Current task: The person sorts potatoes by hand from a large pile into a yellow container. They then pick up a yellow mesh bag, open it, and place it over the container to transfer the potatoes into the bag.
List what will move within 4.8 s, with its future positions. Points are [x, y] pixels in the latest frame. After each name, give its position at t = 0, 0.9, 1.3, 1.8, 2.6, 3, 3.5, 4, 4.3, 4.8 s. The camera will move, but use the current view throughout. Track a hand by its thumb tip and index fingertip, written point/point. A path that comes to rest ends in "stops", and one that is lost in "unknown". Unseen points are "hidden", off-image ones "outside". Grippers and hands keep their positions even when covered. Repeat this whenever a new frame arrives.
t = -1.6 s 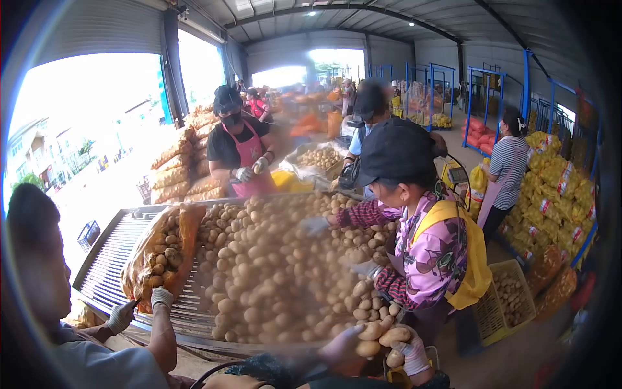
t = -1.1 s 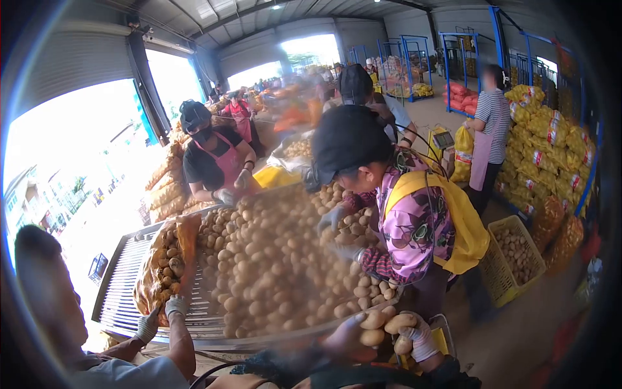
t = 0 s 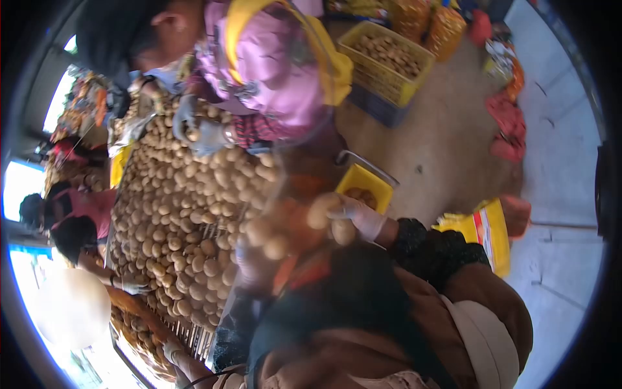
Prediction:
handful of potatoes: [301, 226] [349, 208] hidden hidden hidden hidden hidden hidden hidden hidden
handful of potatoes: hidden hidden hidden hidden hidden [146, 246] [148, 251] [151, 256] [152, 259] [164, 278]
left hand: [234, 235]/[259, 215] [333, 206]/[338, 202] [220, 236]/[226, 230] [166, 236]/[164, 231] [132, 238]/[134, 226] [151, 243]/[150, 243] [165, 234]/[162, 230] [160, 236]/[158, 235] [137, 259]/[148, 246] [153, 277]/[158, 264]
right hand: [330, 211]/[318, 209] [388, 210]/[385, 205] [284, 208]/[281, 199] [248, 200]/[243, 188] [241, 197]/[237, 186] [243, 198]/[238, 186] [244, 199]/[240, 188] [248, 199]/[242, 188] [195, 234]/[186, 229] [212, 248]/[201, 243]

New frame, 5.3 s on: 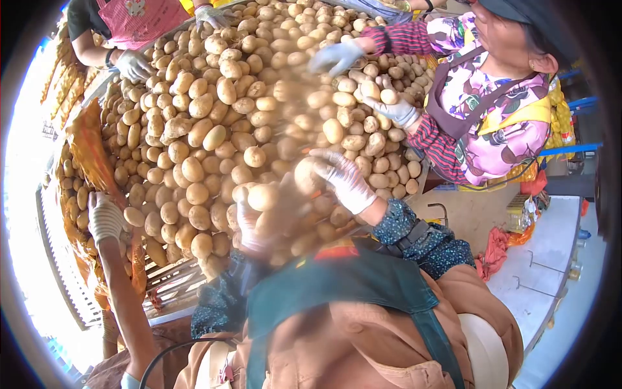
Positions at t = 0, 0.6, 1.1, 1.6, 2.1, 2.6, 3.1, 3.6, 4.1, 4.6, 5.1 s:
handful of potatoes: [265, 206] [275, 202] [296, 203] [291, 217] [287, 212] [294, 194] [304, 169] [332, 172] [391, 157] [438, 179] [445, 190]
handful of potatoes: hidden hidden hidden hidden hidden [356, 171] [340, 166] [377, 175] [409, 183] [448, 207] [453, 220]
left hand: [239, 188]/[287, 176] [251, 182]/[278, 176] [252, 182]/[303, 185] [266, 201]/[289, 191] [304, 211]/[274, 183] [275, 186]/[294, 172] [265, 161]/[300, 160] [298, 146]/[333, 149] [360, 139]/[383, 147] [411, 154]/[429, 171] [418, 166]/[439, 183]
right hand: [314, 167]/[309, 153] [329, 161]/[326, 150] [364, 152]/[371, 131] [371, 146]/[373, 131] [359, 191]/[356, 179] [361, 177]/[364, 165] [342, 176]/[340, 158] [377, 159]/[358, 146] [406, 196]/[405, 169] [442, 220]/[446, 195] [447, 233]/[452, 208]

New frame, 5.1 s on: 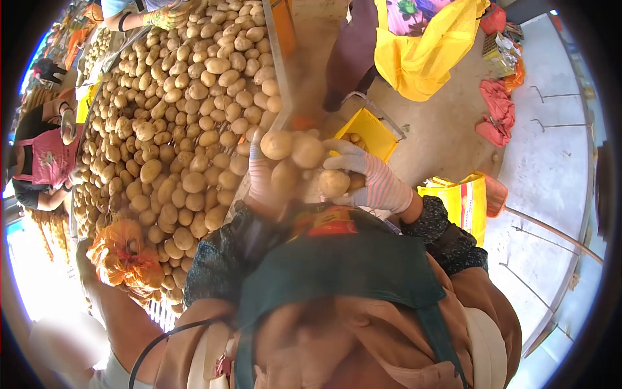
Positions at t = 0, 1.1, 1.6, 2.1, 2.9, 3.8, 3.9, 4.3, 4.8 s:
handful of potatoes: [291, 157] [350, 155] [371, 149] [392, 143] hidden hidden hidden hidden hidden
handful of potatoes: [338, 182] [378, 189] [385, 189] [394, 171] [389, 161] hidden hidden hidden hidden
left hand: [257, 129]/[302, 131] [329, 123]/[354, 140] [364, 137]/[367, 149] [355, 145]/[361, 149] [379, 160]/[383, 143] [352, 162]/[352, 159] [333, 157]/[335, 152] [294, 163]/[295, 155] [229, 219]/[210, 207]
right hand: [335, 203]/[325, 169] [374, 183]/[365, 168] [387, 167]/[379, 161] [396, 166]/[391, 149] [389, 173]/[388, 154] [394, 253]/[397, 250] [397, 235]/[398, 233] [377, 168]/[377, 160] [259, 151]/[246, 136]

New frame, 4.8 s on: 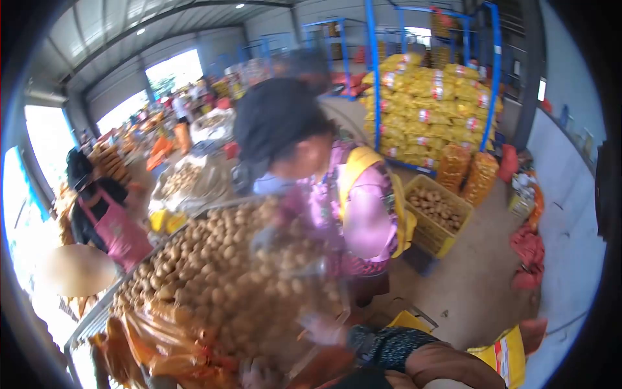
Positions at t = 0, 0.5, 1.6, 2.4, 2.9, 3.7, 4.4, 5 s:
left hand: [276, 368]/[264, 357] [268, 366]/[262, 362] [252, 356]/[241, 345] [249, 326]/[233, 309] [245, 324]/[224, 306] [207, 360]/[174, 351] [192, 363]/[157, 357] [191, 351]/[159, 337]
right hand: [308, 333]/[301, 322] [310, 339]/[309, 334] [317, 337]/[318, 336] [312, 341]/[313, 337] [311, 338]/[315, 334] [309, 332]/[308, 322] [289, 335]/[282, 324] [217, 348]/[200, 322]

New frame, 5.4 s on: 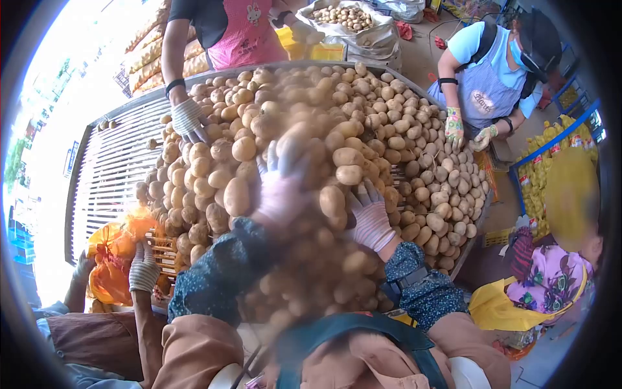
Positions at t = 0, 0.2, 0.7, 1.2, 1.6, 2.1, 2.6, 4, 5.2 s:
left hand: [305, 191]/[296, 161] [342, 166]/[334, 134] [350, 140]/[347, 122] [298, 140]/[298, 136] [231, 284]/[235, 274] [257, 350]/[253, 342] [248, 322]/[241, 314] [292, 329]/[293, 320] [363, 282]/[368, 262]
right hand: [341, 227]/[345, 191] [345, 214]/[355, 181] [384, 177]/[392, 170] [392, 225]/[401, 211] [397, 297]/[401, 284] [398, 303]/[400, 292] [399, 304]/[400, 293] [335, 336]/[329, 328] [392, 249]/[401, 236]

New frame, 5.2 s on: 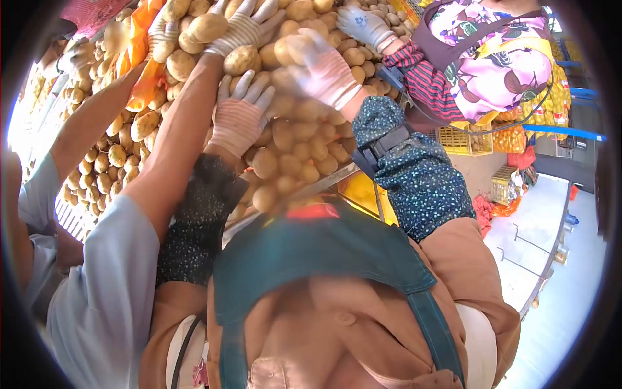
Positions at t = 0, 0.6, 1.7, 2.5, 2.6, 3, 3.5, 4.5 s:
handful of potatoes: hidden hidden [324, 161] [298, 167] [294, 163] [279, 146] [348, 167] [413, 260]
handful of potatoes: hidden hidden hidden hidden hidden [230, 159] [274, 169] [421, 221]
left hand: [275, 113]/[270, 91] [245, 195]/[238, 166] [246, 171]/[220, 143] [223, 177]/[224, 173] [233, 176]/[223, 162] [236, 166]/[230, 140] [254, 128]/[296, 136] [416, 207]/[412, 210]
right hand: [290, 66]/[287, 43] [341, 109]/[351, 86] [325, 137]/[320, 135] [276, 147]/[272, 130] [264, 152]/[255, 132] [269, 130]/[259, 127] [360, 147]/[327, 156] [431, 243]/[418, 241]

